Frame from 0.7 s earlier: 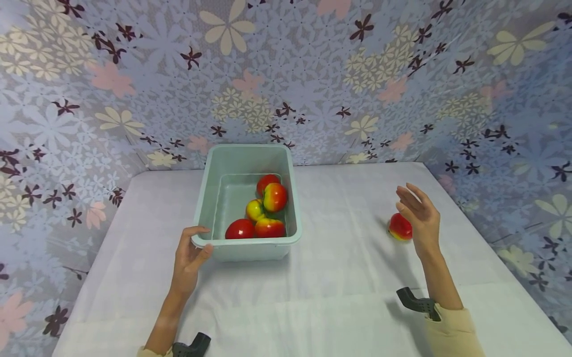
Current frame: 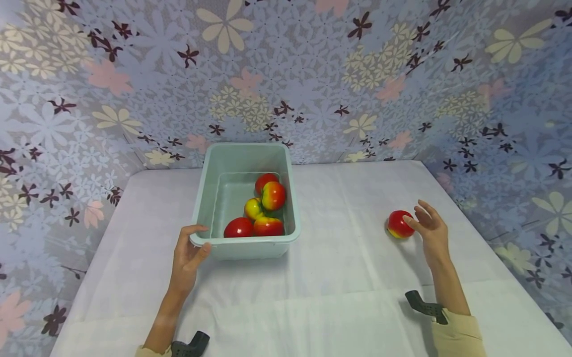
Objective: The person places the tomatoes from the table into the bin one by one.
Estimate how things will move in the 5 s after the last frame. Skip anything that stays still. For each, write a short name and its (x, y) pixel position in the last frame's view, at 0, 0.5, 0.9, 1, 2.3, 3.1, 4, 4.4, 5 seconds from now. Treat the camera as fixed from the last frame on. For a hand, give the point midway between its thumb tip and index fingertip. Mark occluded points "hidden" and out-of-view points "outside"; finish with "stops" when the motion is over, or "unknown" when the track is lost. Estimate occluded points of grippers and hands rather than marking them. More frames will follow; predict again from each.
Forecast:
red and yellow tomato: (400, 225) (400, 225) (401, 225) (401, 225) (359, 187) (328, 181) (298, 181) (295, 183) (249, 230)
right hand: (417, 208) (408, 213) (408, 215) (408, 215) (367, 180) (340, 173) (312, 174) (309, 176) (305, 180)

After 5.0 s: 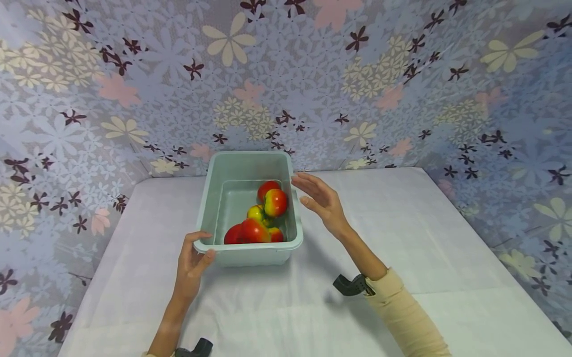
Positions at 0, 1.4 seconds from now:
right hand: (306, 186) (348, 200)

